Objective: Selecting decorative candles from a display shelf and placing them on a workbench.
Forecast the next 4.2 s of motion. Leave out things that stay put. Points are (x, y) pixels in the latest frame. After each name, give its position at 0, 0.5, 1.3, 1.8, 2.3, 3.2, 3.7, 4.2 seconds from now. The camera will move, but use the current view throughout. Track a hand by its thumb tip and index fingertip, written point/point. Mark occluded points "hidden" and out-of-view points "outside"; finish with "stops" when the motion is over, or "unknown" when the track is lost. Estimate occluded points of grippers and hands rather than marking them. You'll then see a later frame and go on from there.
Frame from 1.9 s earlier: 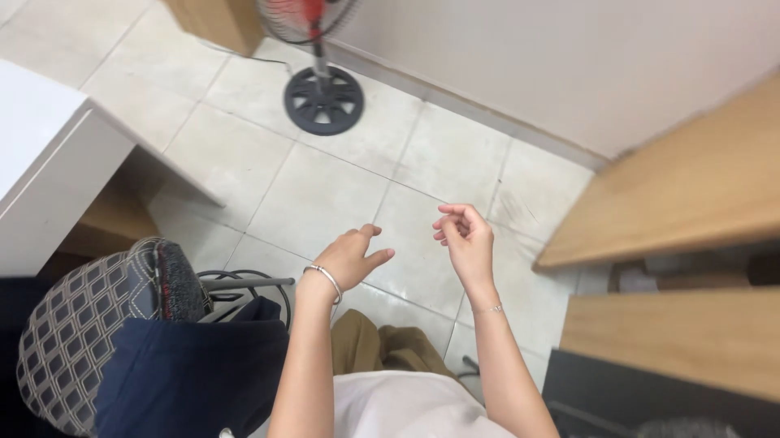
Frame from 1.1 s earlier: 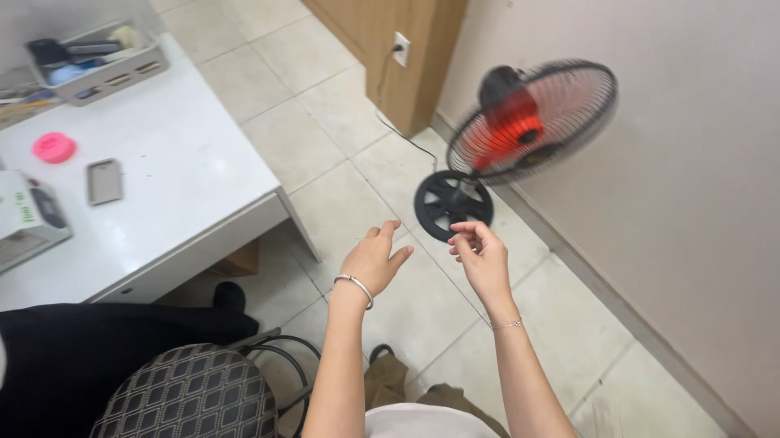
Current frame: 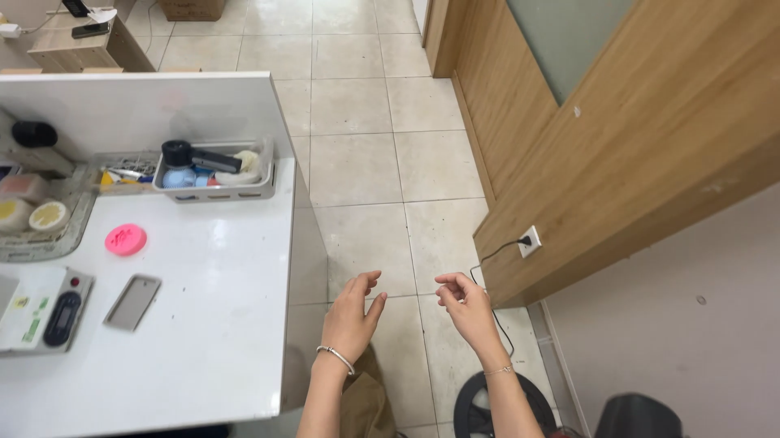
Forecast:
left hand: (383, 294)/(377, 277) (366, 115)/(362, 109) outside outside outside outside outside outside
right hand: (441, 289)/(436, 282) (407, 123)/(404, 121) outside outside outside unknown

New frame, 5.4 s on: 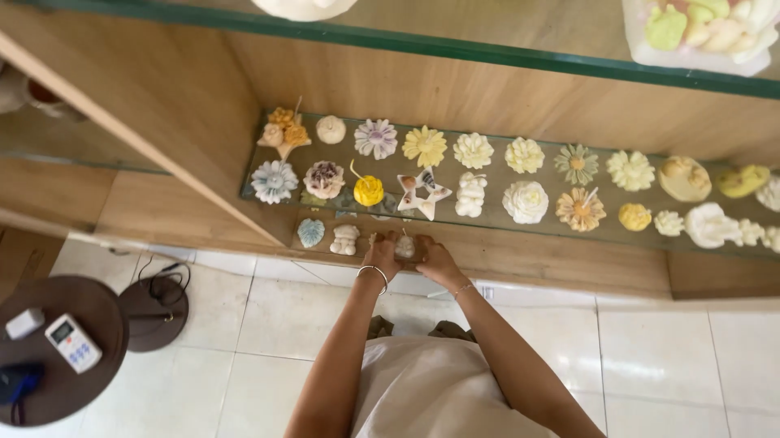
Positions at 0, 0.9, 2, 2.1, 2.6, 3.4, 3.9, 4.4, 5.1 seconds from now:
small white figurine candle: (405, 247) (412, 282) outside outside outside outside outside outside outside
left hand: (404, 264)/(398, 234) (418, 297)/(402, 281) outside outside outside outside outside outside outside
right hand: (417, 265)/(417, 235) (431, 278)/(427, 278) outside outside outside outside outside outside outside

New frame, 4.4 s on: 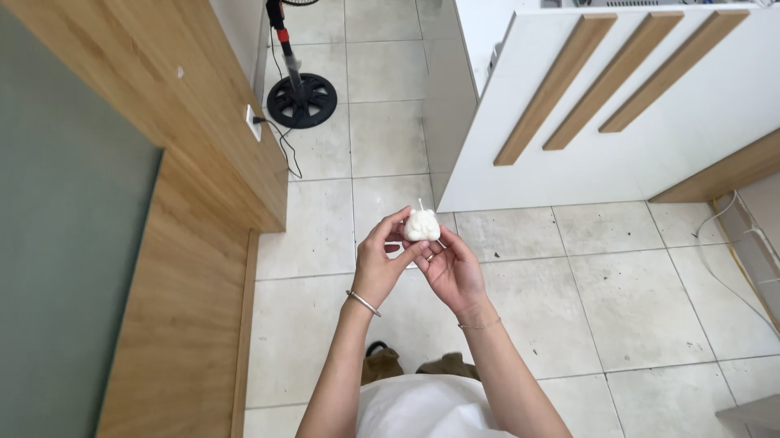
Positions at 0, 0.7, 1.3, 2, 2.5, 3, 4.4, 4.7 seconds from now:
small white figurine candle: (422, 225) (399, 24) outside outside outside outside outside outside
left hand: (427, 246)/(410, 208) (401, 35)/(389, 13) outside outside outside outside outside outside
right hand: (446, 230)/(423, 223) (418, 31)/(401, 30) outside outside outside outside outside outside

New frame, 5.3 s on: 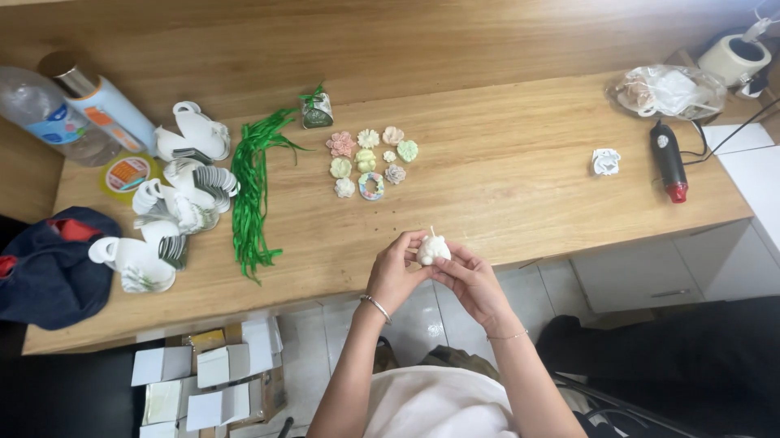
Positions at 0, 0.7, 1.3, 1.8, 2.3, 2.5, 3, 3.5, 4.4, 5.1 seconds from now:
small white figurine candle: (433, 251) (426, 180) (411, 173) (411, 170) (411, 170) (411, 170) (411, 170) hidden hidden hidden
left hand: (435, 269)/(425, 235) (412, 245)/(398, 225) (411, 241)/(394, 234) (416, 238)/(395, 231) (397, 260)/(377, 262) (383, 306)/(362, 309) outside outside outside outside
right hand: (443, 259)/(436, 243) (429, 189)/(432, 182) (412, 178)/(419, 174) (420, 174)/(422, 177) (366, 219)/(359, 223) (348, 275)/(341, 279) outside outside outside outside

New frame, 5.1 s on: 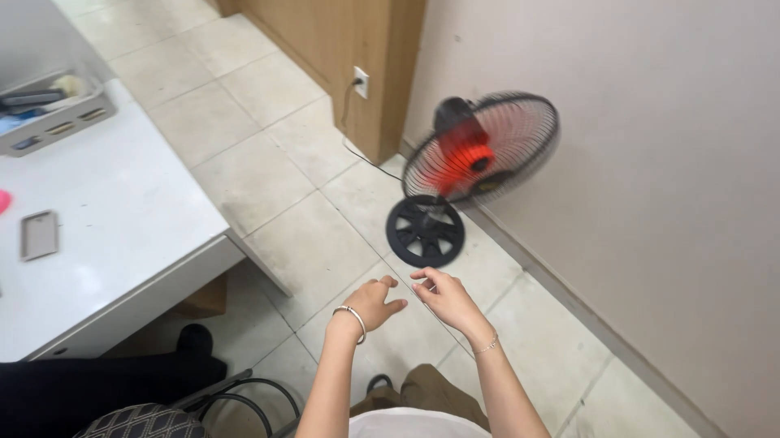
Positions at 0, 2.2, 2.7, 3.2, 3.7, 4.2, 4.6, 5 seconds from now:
left hand: (404, 301)/(392, 282) outside outside outside outside outside outside outside

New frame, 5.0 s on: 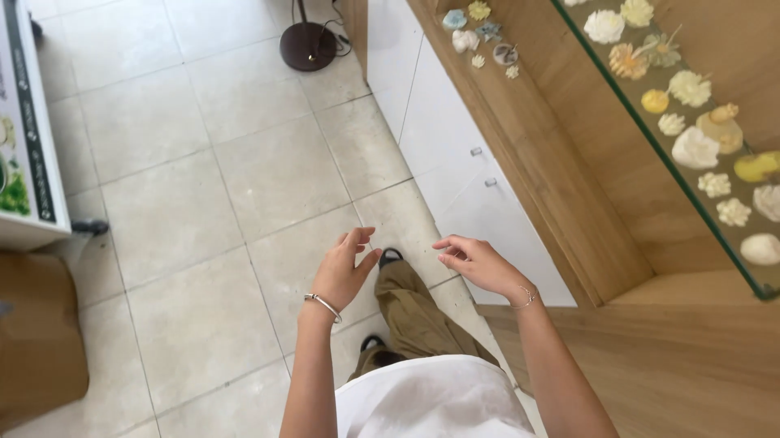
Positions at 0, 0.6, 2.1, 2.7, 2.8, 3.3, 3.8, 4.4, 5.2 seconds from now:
white teddy bear candle: (464, 40) (464, 40) (470, 42) (479, 25) (483, 22) (506, 94) (496, 313) outside outside
left hand: (379, 251)/(371, 235) (411, 78)/(408, 58) (456, 53)/(482, 40) (468, 19)/outside (469, 23)/outside (485, 98)/(537, 79) (469, 307)/(538, 318) outside outside
right hand: (441, 257)/(435, 250) (450, 98)/(446, 97) (440, 53)/(464, 69) (487, 55)/(490, 38) (493, 50)/(504, 34) (509, 124)/(533, 115) (488, 342)/(524, 349) outside outside

